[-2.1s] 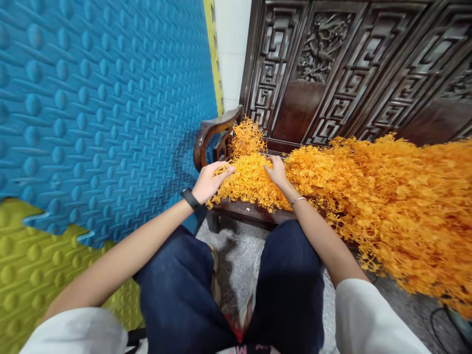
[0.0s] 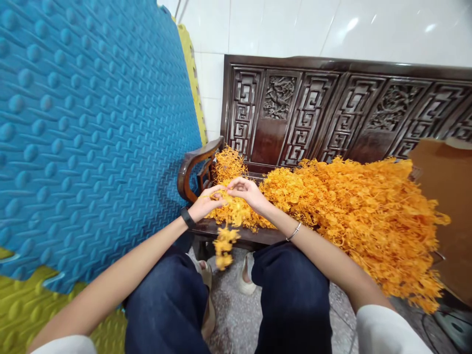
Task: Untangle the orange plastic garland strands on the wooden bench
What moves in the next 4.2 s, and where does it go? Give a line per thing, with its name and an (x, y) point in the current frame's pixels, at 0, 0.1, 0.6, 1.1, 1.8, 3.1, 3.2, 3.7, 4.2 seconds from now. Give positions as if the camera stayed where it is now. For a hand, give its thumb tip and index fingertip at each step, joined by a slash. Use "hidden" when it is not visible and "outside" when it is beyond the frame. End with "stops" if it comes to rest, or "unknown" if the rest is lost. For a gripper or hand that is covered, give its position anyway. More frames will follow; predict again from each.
orange plastic garland strand: (225, 226) (211, 223) (232, 220) (231, 201) (229, 197) (226, 213) (225, 218) (214, 211) (214, 202)
left hand: (231, 202)/(229, 196) (230, 203)/(229, 199) (234, 199)/(228, 202) (227, 183)/(223, 186) (231, 189)/(229, 193) (226, 195)/(221, 203) (225, 198)/(221, 205) (214, 197)/(210, 201) (212, 192)/(211, 195)
right hand: (228, 192)/(231, 187) (226, 197)/(230, 192) (233, 189)/(237, 187) (230, 171)/(233, 168) (234, 175)/(237, 169) (244, 157)/(244, 157) (245, 160)/(247, 159) (241, 181)/(242, 180) (220, 190)/(220, 189)

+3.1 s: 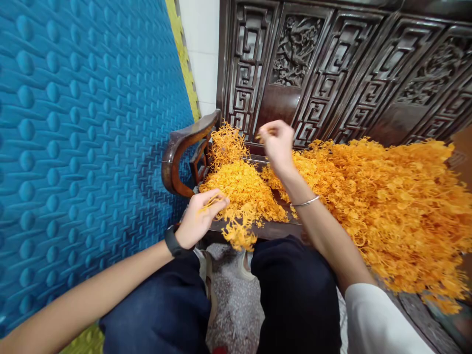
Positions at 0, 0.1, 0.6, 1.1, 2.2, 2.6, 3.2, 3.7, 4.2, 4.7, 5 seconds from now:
orange plastic garland strand: (231, 218) (229, 225) (215, 215) (215, 204) (225, 233) (229, 231) (219, 228) (217, 216) (209, 219) (206, 235) (213, 213)
left hand: (230, 194)/(224, 204) (230, 198)/(224, 206) (214, 197)/(209, 201) (212, 191)/(210, 194) (228, 206)/(222, 218) (227, 203)/(220, 212) (221, 195)/(224, 205) (207, 183)/(221, 195) (204, 188)/(214, 198) (207, 181)/(213, 197) (209, 186)/(217, 195)
right hand: (252, 139)/(254, 138) (252, 142)/(255, 141) (244, 168)/(245, 166) (224, 190)/(223, 185) (222, 196)/(228, 195) (223, 189)/(227, 190) (246, 168)/(248, 170) (238, 171)/(241, 171) (207, 232)/(203, 224) (208, 199)/(221, 189) (213, 194)/(220, 184)

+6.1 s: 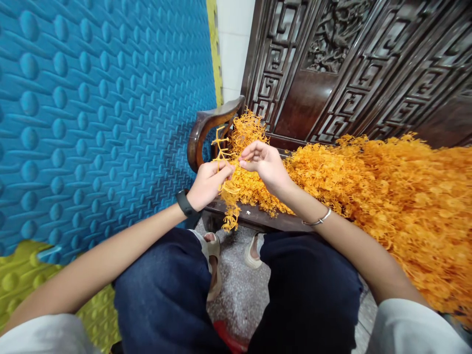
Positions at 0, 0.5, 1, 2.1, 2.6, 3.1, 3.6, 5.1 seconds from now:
orange plastic garland strand: (227, 179) (217, 164) (225, 185) (236, 178) (235, 180) (270, 203) (265, 210) (257, 199)
left hand: (233, 168)/(227, 181) (224, 158)/(217, 178) (235, 180)/(230, 193) (245, 161)/(244, 169) (254, 172)/(260, 176) (261, 257)/(263, 188) (267, 194)/(263, 171) (254, 173)/(243, 183)
right hand: (239, 165)/(244, 157) (229, 149)/(233, 145) (271, 159)/(275, 156) (267, 165)/(256, 158) (267, 160)/(267, 162) (313, 130)/(311, 108) (272, 179)/(259, 142) (252, 163)/(261, 160)

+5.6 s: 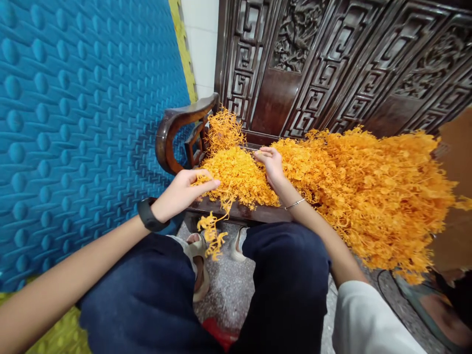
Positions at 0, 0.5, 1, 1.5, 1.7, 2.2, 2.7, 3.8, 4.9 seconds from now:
orange plastic garland strand: (218, 211) (216, 205) (210, 206) (222, 208) (217, 205) (221, 203) (210, 205) (217, 197) (204, 211)
left hand: (222, 182)/(211, 191) (227, 186)/(216, 180) (228, 184)/(223, 189) (222, 179)/(219, 193) (222, 179)/(219, 191) (216, 174)/(209, 188) (219, 184)/(215, 177) (229, 177)/(222, 176) (215, 177)/(207, 184)
right hand: (256, 154)/(263, 151) (244, 161)/(247, 157) (227, 186)/(218, 168) (224, 170)/(226, 170) (219, 174)/(226, 172) (241, 141)/(244, 147) (245, 163)/(248, 163) (221, 161)/(229, 160) (260, 134)/(260, 139)

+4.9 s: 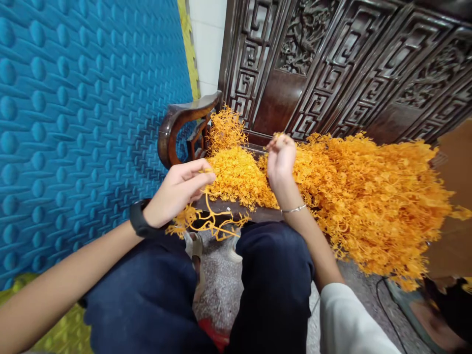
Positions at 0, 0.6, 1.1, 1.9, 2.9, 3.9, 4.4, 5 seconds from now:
orange plastic garland strand: (208, 211) (212, 206) (229, 205) (209, 211) (204, 218) (219, 196) (211, 198) (207, 171)
left hand: (220, 176)/(212, 184) (222, 189)/(221, 181) (234, 195)/(232, 167) (233, 178)/(229, 183) (225, 182)/(217, 193) (229, 164)/(225, 162) (250, 191)/(258, 194) (255, 201)/(252, 200)
right hand: (265, 134)/(265, 139) (251, 163)/(246, 157) (229, 181)/(224, 178) (228, 167)/(232, 167) (254, 157)/(259, 156) (222, 168)/(220, 176) unknown

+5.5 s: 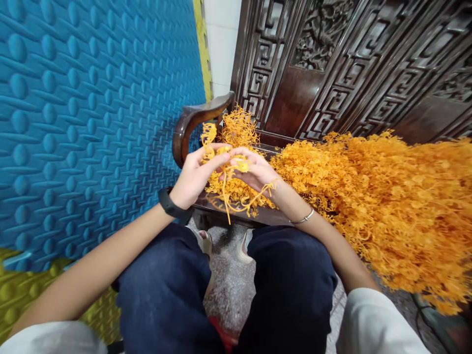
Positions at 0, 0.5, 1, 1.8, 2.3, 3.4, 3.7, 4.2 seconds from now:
orange plastic garland strand: (227, 179) (218, 189) (218, 176) (225, 182) (205, 202) (214, 187) (205, 193) (200, 203)
left hand: (231, 153)/(230, 148) (244, 179)/(242, 167) (235, 160)/(230, 163) (242, 158)/(229, 170) (236, 176)/(225, 187) (234, 170)/(228, 182) (229, 170)/(219, 185) (225, 174)/(223, 181)
right hand: (232, 163)/(229, 157) (237, 162)/(236, 156) (239, 163)/(242, 161) (255, 146)/(261, 152) (268, 162)/(264, 160) (230, 159)/(238, 164) (276, 142)/(278, 149) (265, 164)/(264, 163)

